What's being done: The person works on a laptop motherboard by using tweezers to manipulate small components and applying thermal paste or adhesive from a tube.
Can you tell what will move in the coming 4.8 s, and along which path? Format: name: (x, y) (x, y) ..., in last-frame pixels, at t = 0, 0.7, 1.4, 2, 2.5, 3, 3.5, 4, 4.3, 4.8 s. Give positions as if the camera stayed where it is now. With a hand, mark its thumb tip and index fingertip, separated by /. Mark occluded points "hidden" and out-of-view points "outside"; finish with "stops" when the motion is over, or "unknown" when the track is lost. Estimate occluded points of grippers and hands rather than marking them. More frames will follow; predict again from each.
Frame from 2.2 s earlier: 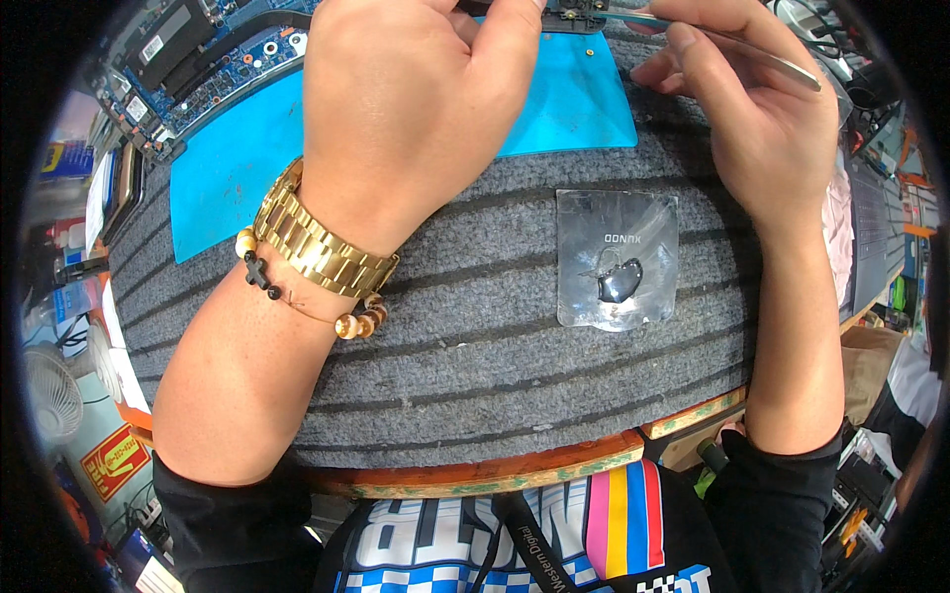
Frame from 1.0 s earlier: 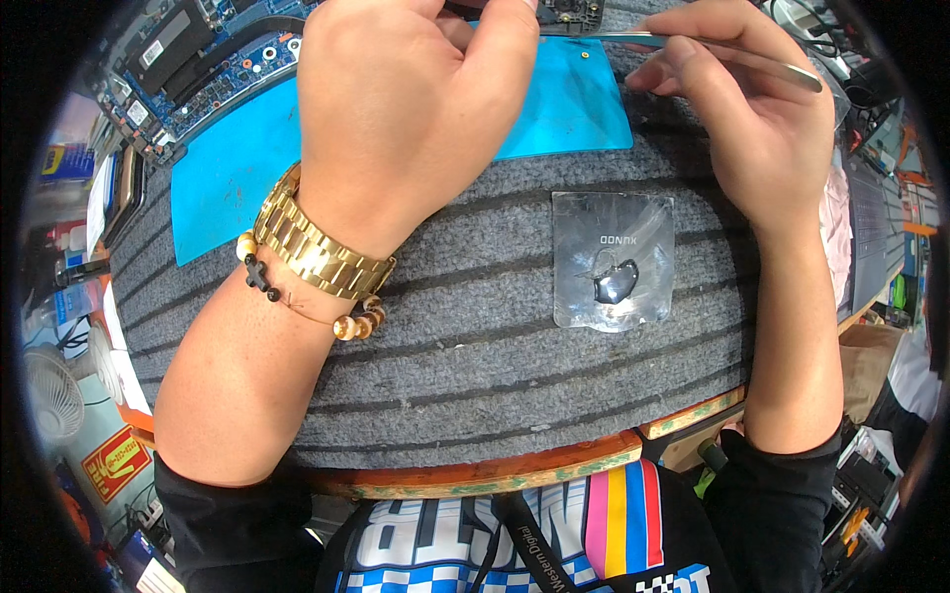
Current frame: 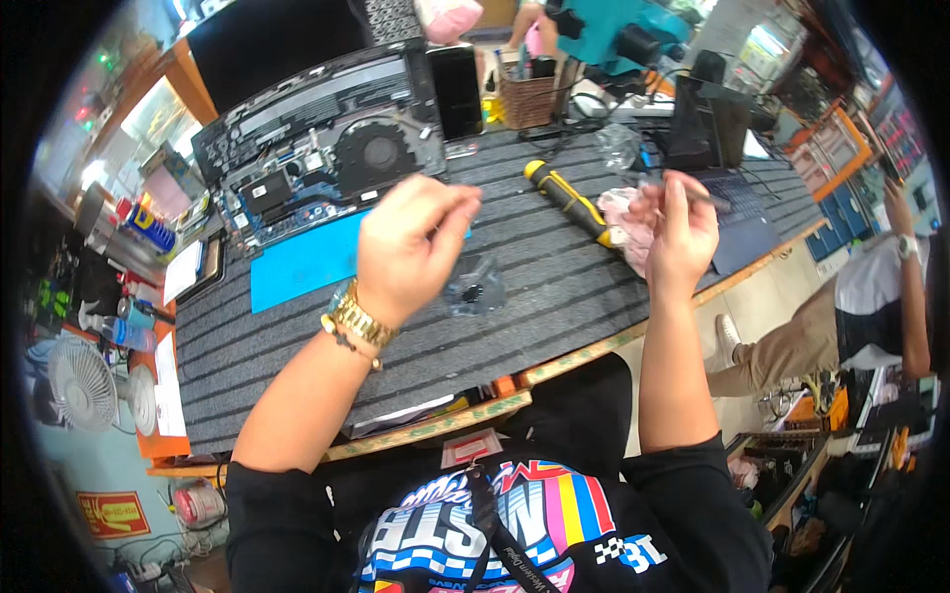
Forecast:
silver metal tweezers: (689, 193) (703, 292) (698, 292) (717, 287) (693, 275) (712, 280) (577, 306) stops
orange wooden drawer: (383, 439) (383, 439) (383, 439) (383, 439) (383, 439) (383, 439) (383, 439) (295, 473) (325, 516) (349, 532)
pink patterned cloth: (626, 225) (626, 225) (652, 226) (653, 226) (649, 222) stops
left hand: (472, 211)/(478, 200) (614, 270)/(604, 268) (641, 241)/(643, 255) (643, 241)/(643, 258) (651, 244)/(647, 257) (637, 231)/(638, 250) (369, 458)/(353, 454) (377, 448)/(348, 451) (394, 511)/(364, 510) (385, 475)/(386, 448)
right hand: (674, 181)/(667, 174) (687, 283)/(691, 267) (673, 277)/(676, 261) (714, 279)/(705, 261) (697, 264)/(678, 258) (720, 273)/(702, 260) (597, 267)/(592, 248) (456, 449)/(440, 418) (477, 492)/(470, 474) (472, 455)/(444, 418)

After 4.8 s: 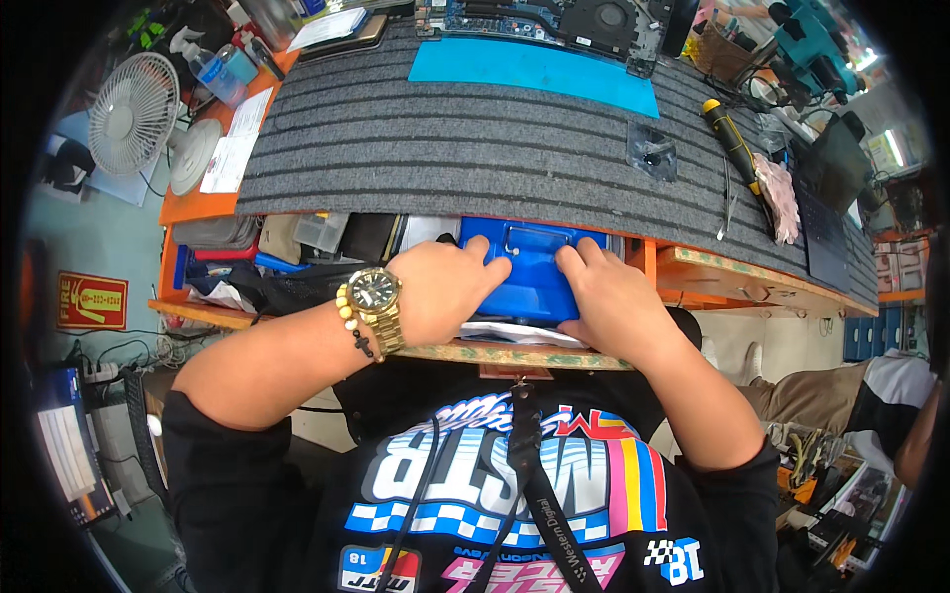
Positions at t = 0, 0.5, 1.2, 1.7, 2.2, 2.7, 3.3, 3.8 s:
blue and black utility knife: hidden hidden hidden hidden (777, 256) (773, 210) (734, 190) (771, 225)
orange wooden drawer: (408, 347) (408, 347) (408, 347) (408, 347) (421, 355) (434, 295) (605, 287) (605, 287)
left hand: (467, 304)/(486, 273) (467, 284)/(482, 252) (468, 270)/(473, 248) (464, 272)/(473, 247) (403, 322)/(382, 282) (354, 266)/(349, 251) (402, 155)/(393, 166) (608, 275)/(604, 239)
right hand: (571, 316)/(568, 262) (580, 336)/(585, 310) (563, 318)/(558, 287) (591, 316)/(572, 285) (766, 301)/(762, 263) (782, 212)/(759, 238) (723, 197)/(739, 208) (751, 230)/(755, 241)

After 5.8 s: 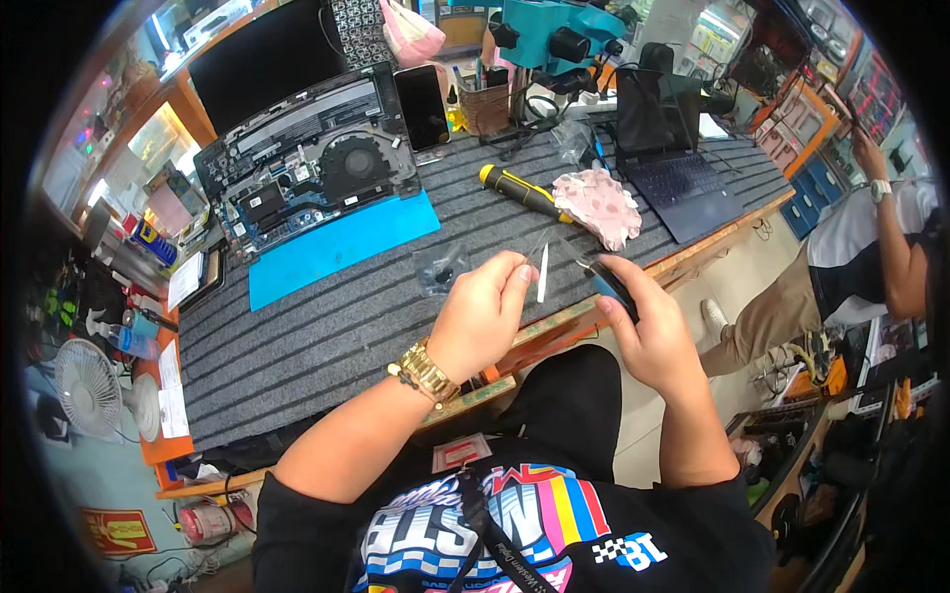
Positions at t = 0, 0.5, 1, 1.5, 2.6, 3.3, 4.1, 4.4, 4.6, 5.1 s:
silver metal tweezers: (528, 258) (536, 263) (535, 257) (543, 268) (535, 272) (531, 276) (527, 280) (525, 276) (524, 279) (523, 304)
blue and black utility knife: (612, 288) (595, 289) (607, 294) (619, 308) (617, 302) (607, 313) (606, 291) (604, 295) (601, 318) (601, 319)
left hand: (526, 271)/(528, 273) (530, 276)/(524, 275) (536, 271)/(528, 270) (542, 274)/(552, 309) (538, 295)/(537, 322) (534, 298)/(525, 314) (531, 295)/(521, 296) (520, 284)/(532, 328) (517, 282)/(529, 329) (514, 279)/(554, 347)
right hand: (608, 298)/(613, 254) (597, 306)/(598, 261) (609, 309)/(613, 257) (612, 319)/(622, 267) (614, 321)/(618, 269) (607, 327)/(604, 276) (614, 310)/(615, 264) (602, 314)/(603, 262) (595, 332)/(595, 279) (601, 328)/(602, 273)

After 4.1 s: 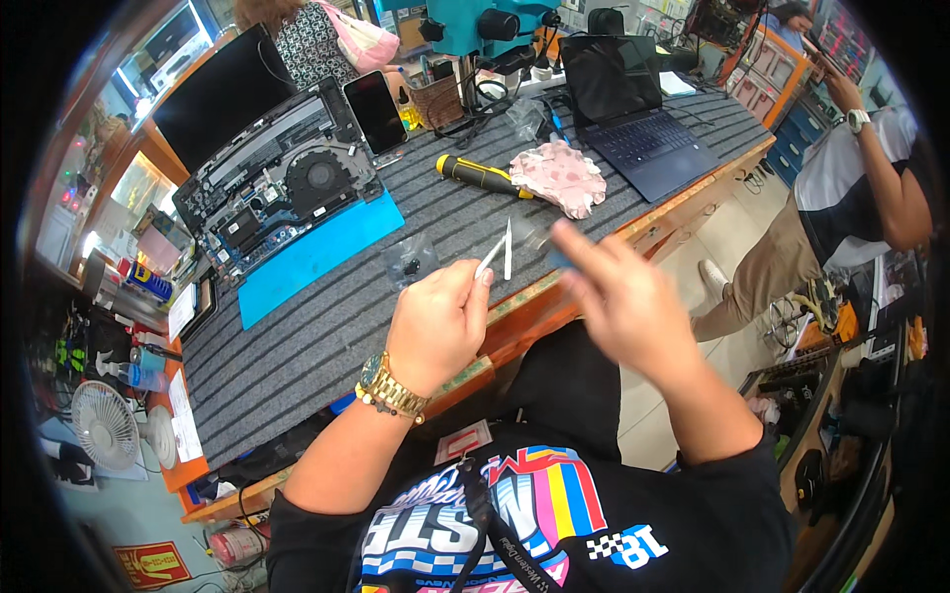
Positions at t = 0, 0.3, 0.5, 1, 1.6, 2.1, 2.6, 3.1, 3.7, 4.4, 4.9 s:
silver metal tweezers: (487, 261) (480, 257) (478, 260) (482, 285) (488, 283) (482, 283) (444, 266) (452, 274) (503, 336) (434, 300) (471, 319)
blue and black utility knife: (561, 259) (557, 263) (557, 287) (557, 288) (554, 299) (560, 286) (572, 272) (564, 288) (597, 216) (559, 198) (524, 184)
left hand: (488, 274)/(481, 277) (473, 265)/(492, 307) (470, 263)/(489, 308) (467, 261)/(517, 323) (496, 295)/(525, 316) (482, 282)/(520, 322) (456, 266)/(490, 286) (491, 288)/(484, 297) (511, 351)/(508, 333) (466, 320)/(468, 320) (482, 340)/(474, 347)
right hand: (575, 278)/(570, 231) (563, 284)/(554, 230) (559, 303)/(548, 248) (564, 298)/(553, 242) (560, 318)/(543, 263) (568, 304)/(552, 249) (574, 289)/(562, 233) (582, 309)/(556, 266) (604, 214)/(593, 219) (481, 210)/(481, 210) (536, 280)/(540, 288)

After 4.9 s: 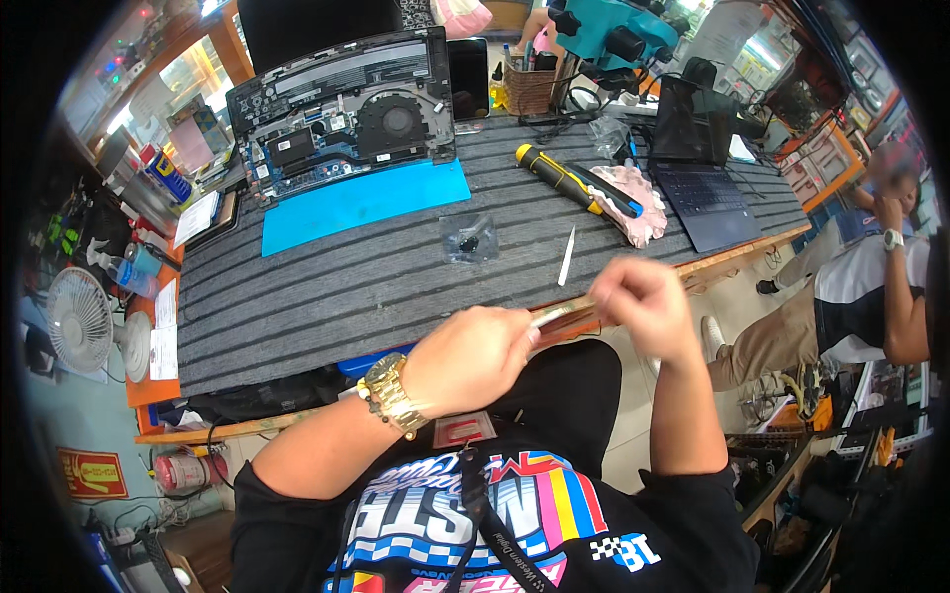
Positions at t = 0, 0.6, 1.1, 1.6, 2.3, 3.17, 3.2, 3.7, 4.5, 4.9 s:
silver metal tweezers: (567, 256) (567, 256) hidden hidden (579, 257) (584, 263) (583, 261) (590, 269) (580, 268) (573, 269)
silver metal tweezers: (554, 314) (546, 256) (540, 220) stops
blue and black utility knife: (615, 200) (623, 159) (694, 241) (682, 261) (635, 293) (634, 288) (633, 285) (634, 302) (631, 303) (651, 278)
left hand: (535, 336)/(521, 340) (566, 218)/(555, 207) (574, 257)/(568, 255) (561, 251)/(559, 244) (576, 260)/(574, 269) (579, 272)/(559, 309) (579, 269)/(559, 307) (579, 275)/(571, 320) (567, 256)/(534, 319) (558, 256)/(525, 323)
right hand: (598, 293)/(598, 301) (628, 175)/(632, 162) (696, 242)/(681, 249) (687, 251)/(668, 260) (632, 317)/(636, 264) (635, 309)/(636, 260) (635, 307)/(635, 258) (641, 321)/(644, 275) (638, 316)/(647, 268) (640, 303)/(653, 249)

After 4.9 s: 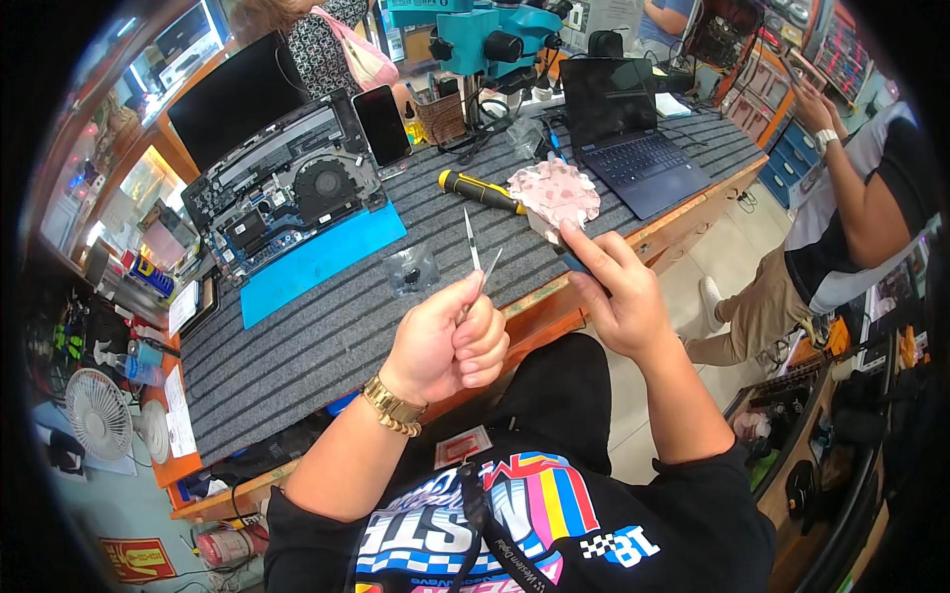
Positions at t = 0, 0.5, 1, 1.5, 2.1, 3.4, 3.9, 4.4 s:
silver metal tweezers: (487, 274) (485, 295) (490, 282) (466, 251) (438, 278) (373, 334) (339, 296) (342, 290)
blue and black utility knife: (573, 259) (548, 298) (573, 248) (589, 269) (568, 268) (534, 186) stops
left hand: (469, 267)/(453, 335) (477, 279)/(439, 340) (463, 271)/(432, 330) (468, 263)/(482, 287) (432, 297)/(453, 311) (358, 358)/(371, 365) (326, 315)/(339, 312) (334, 309)/(344, 310)
right hand: (571, 286)/(559, 232) (565, 310)/(541, 267) (579, 266)/(569, 217) (606, 244)/(577, 247) (564, 261)/(552, 263) (535, 388)/(539, 398) (542, 443)/(548, 444) (524, 454)/(524, 456)

